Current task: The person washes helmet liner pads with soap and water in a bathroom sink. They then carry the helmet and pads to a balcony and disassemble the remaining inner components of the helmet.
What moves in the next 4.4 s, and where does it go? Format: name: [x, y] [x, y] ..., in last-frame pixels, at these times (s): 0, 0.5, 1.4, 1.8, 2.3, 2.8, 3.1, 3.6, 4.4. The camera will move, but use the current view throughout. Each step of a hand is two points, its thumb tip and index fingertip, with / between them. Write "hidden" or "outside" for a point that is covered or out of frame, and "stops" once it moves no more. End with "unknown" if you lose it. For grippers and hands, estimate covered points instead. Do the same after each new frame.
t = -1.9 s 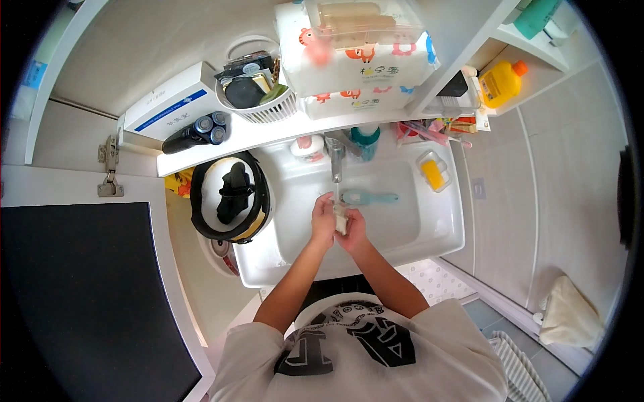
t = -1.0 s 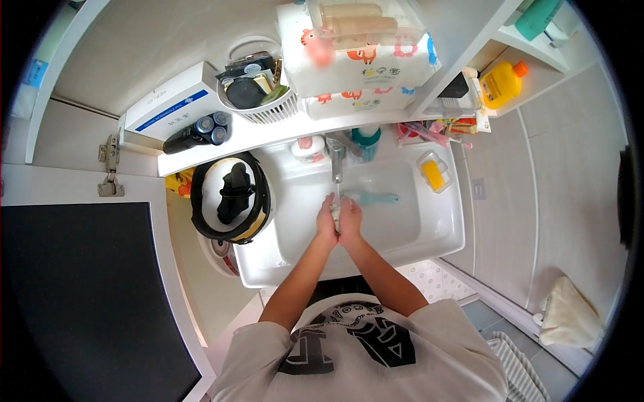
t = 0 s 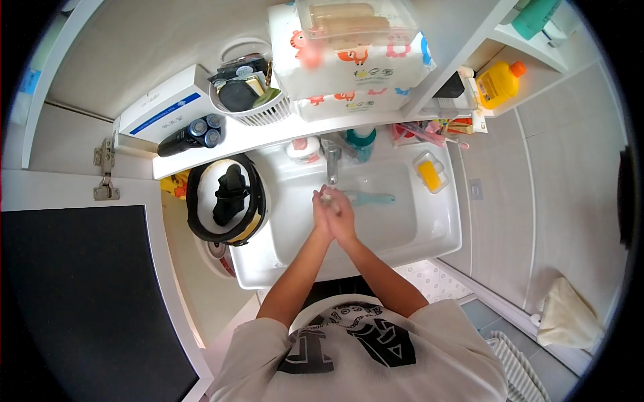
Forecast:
small white patterned cloth: [327, 200] [323, 208] [336, 208] [333, 204] [334, 207] [339, 199] [338, 207] [332, 211] [334, 199]
left hand: [313, 192]/[330, 187] [317, 204]/[343, 198] [325, 195]/[340, 192] [321, 188]/[334, 191] [324, 191]/[338, 194] [327, 195]/[335, 185] [316, 200]/[323, 190] [317, 197]/[333, 192] [321, 183]/[335, 179]
right hand: [328, 202]/[327, 192] [321, 196]/[328, 200] [349, 189]/[345, 184] [356, 197]/[351, 191] [357, 197]/[355, 190] [337, 203]/[344, 188] [346, 194]/[339, 189] [341, 203]/[343, 189] [350, 185]/[348, 168]

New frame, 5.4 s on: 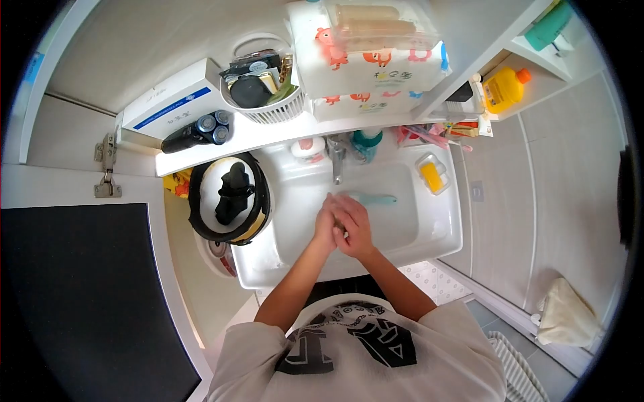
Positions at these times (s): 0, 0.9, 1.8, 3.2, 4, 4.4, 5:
black and yellow helmet with white interior: [229, 198] [229, 198] [229, 198] [229, 198] [227, 199] [228, 199] [247, 249]
small white patterned cloth: [342, 230] hidden [328, 225] [336, 221] [368, 225] [370, 230] [376, 217]
black fabric helmet liner pad: [233, 193] [233, 193] [233, 193] [233, 193] [233, 193] [233, 193] [253, 245]
left hand: [327, 194]/[344, 198] [302, 213]/[324, 216] [320, 203]/[343, 204] [304, 212]/[318, 199] [231, 236]/[228, 234] [240, 238]/[243, 227] [261, 295]/[266, 281]
right hand: [336, 227]/[334, 207] [345, 213]/[348, 218] [334, 212]/[337, 195] [329, 222]/[333, 204] [368, 212]/[367, 206] [369, 218]/[368, 209] [373, 196]/[375, 204]

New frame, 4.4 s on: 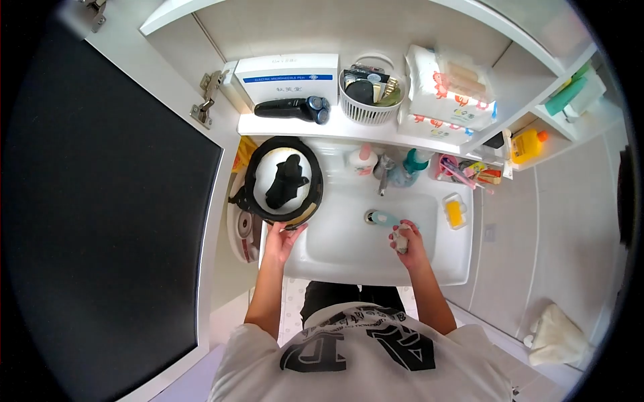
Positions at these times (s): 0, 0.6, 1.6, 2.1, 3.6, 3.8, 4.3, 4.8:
black and yellow helmet with white interior: [283, 181] [292, 230] [251, 343] [222, 397] [101, 347] [87, 335] [66, 296] [57, 275]
small white patterned cloth: [401, 240] [405, 233] [373, 246] [266, 336] [104, 332] [92, 322] [72, 286] [60, 264]
black fabric helmet liner pad: [286, 181] [293, 229] [259, 332] [229, 388] [108, 344] [94, 332] [72, 295] [62, 274]
black perforated plastic chin guard: hidden [314, 230] [272, 327] [232, 387] [104, 341] [91, 330] [70, 292] [59, 270]
left hand: [284, 219]/[287, 211] [290, 275]/[295, 265] [279, 367]/[282, 353] outside [114, 360]/[114, 356] [97, 348]/[99, 343] [73, 308]/[75, 303] [62, 284]/[63, 281]
right hand: [403, 229]/[403, 223] [407, 214]/[408, 221] [363, 233]/[365, 234] [255, 336]/[257, 332] [100, 329]/[102, 328] [88, 318]/[90, 316] [70, 282]/[71, 281] [58, 263]/[59, 262]

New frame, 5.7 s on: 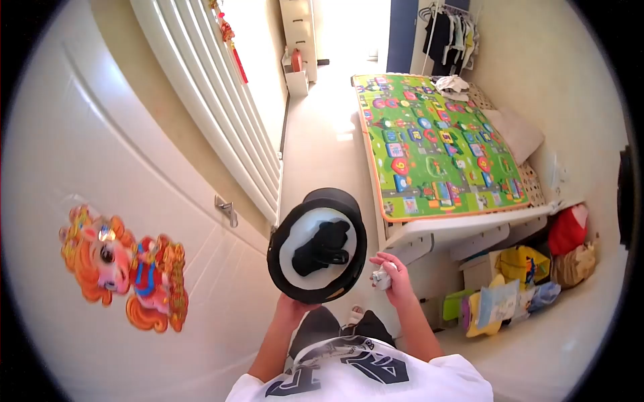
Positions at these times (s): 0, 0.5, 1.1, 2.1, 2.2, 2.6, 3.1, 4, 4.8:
black and yellow helmet with white interior: [317, 246] [296, 142] [308, 77] [312, 35] [316, 33] [326, 22] [331, 15] [340, 7] [339, 5]
small white patterned cloth: [381, 277] [363, 152] [370, 90] [348, 34] [349, 32] [350, 19] [350, 12] [355, 4] [352, 1]
black fabric helmet liner pad: [319, 248] [297, 143] [308, 77] [313, 35] [317, 34] [326, 23] [331, 16] [341, 8] [339, 5]
black perforated plastic chin guard: [337, 257] [305, 155] [313, 83] [315, 38] [319, 36] [328, 25] [333, 17] [343, 9] [341, 6]
left hand: [297, 283]/[308, 278] [280, 162]/[289, 164] [297, 84]/[302, 89] [305, 37]/[308, 40] [308, 35]/[311, 39] [319, 23]/[322, 27] [324, 15]/[327, 19] [335, 7]/[337, 10] [335, 5]/[337, 7]
right hand: [385, 263]/[379, 255] [367, 149]/[367, 142] [371, 91]/[374, 86] [351, 34]/[353, 33] [351, 32]/[353, 31] [353, 18]/[353, 17] [352, 11]/[352, 11] [358, 2]/[357, 3] outside

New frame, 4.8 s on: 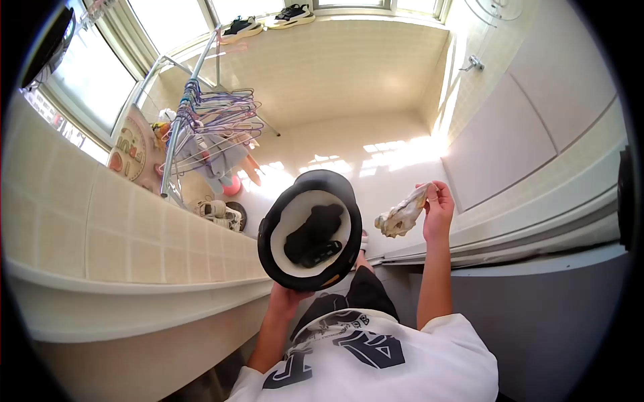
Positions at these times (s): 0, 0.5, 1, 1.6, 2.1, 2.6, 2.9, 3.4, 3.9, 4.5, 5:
black and yellow helmet with white interior: [310, 231] [316, 122] [286, 76] [277, 64] [286, 49] [278, 53] [267, 46] [218, 16] [234, 16] [251, 25] [260, 40]
small white patterned cloth: [401, 216] [394, 102] [343, 72] [312, 44] [316, 35] [304, 32] [300, 29] [279, 23] [267, 19] [279, 31] [289, 54]
black fabric helmet liner pad: [312, 233] [319, 122] [288, 76] [278, 63] [287, 49] [279, 52] [268, 45] [219, 15] [236, 15] [251, 24] [260, 23]
black perforated plastic chin guard: [323, 253] [332, 136] [299, 85] [289, 68] [298, 52] [291, 54] [281, 48] [232, 17] [247, 15] [264, 25] [274, 42]
left hand: [287, 272]/[300, 265] [305, 152]/[312, 152] [280, 101]/[280, 101] [272, 80]/[271, 83] [285, 60]/[289, 63] [282, 62]/[282, 66] [268, 58]/[267, 62] [229, 24]/[234, 27] [249, 22]/[251, 26] [257, 34]/[262, 37] [268, 50]/[258, 58]
right hand: [432, 185]/[428, 184] [406, 83]/[404, 84] [352, 48]/[351, 51] [303, 35]/[302, 37] [308, 30]/[307, 30] [295, 31]/[292, 32] [286, 27]/[282, 27] [272, 17]/[268, 17] [269, 17]/[269, 10] [287, 28]/[282, 20] [265, 17]/[257, 16]

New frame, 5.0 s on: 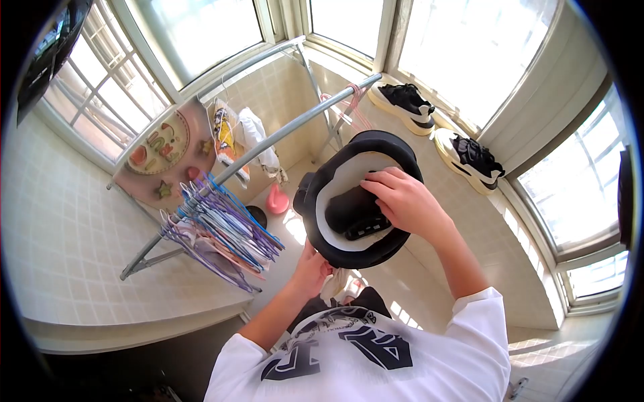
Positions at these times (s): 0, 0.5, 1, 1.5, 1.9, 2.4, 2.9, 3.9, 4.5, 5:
black and yellow helmet with white interior: [357, 200] [356, 211] [358, 210] [355, 211] [352, 206] [359, 215] [352, 210] [343, 192] [284, 93] [291, 99]
small white patterned cloth: [340, 283] [335, 289] [338, 291] [341, 291] [337, 287] [335, 290] [333, 286] [330, 279] [314, 223] [325, 223]
black fabric helmet liner pad: [354, 208] [354, 205] [391, 204] [444, 203] [420, 232] [419, 235] [427, 249] [431, 235] [389, 219] [402, 194]
black perforated plastic chin guard: [367, 228] [351, 230] [354, 230] [355, 230] [351, 225] [352, 229] [357, 215] [336, 195] [263, 110] [280, 118]
left hand: [330, 246]/[322, 228] [325, 255]/[318, 237] [323, 254]/[321, 239] [321, 252]/[320, 240] [314, 251]/[320, 241] [326, 259]/[309, 233] [319, 255]/[307, 233] [308, 238]/[310, 226] [260, 166]/[293, 151] [274, 168]/[299, 153]
right hand: [383, 199]/[369, 188] [377, 203]/[376, 192] [412, 197]/[422, 183] [457, 203]/[463, 183] [412, 235]/[411, 223] [377, 254]/[366, 249] [381, 246]/[381, 234] [421, 229]/[398, 207] [369, 207]/[366, 163] [387, 177]/[385, 147]

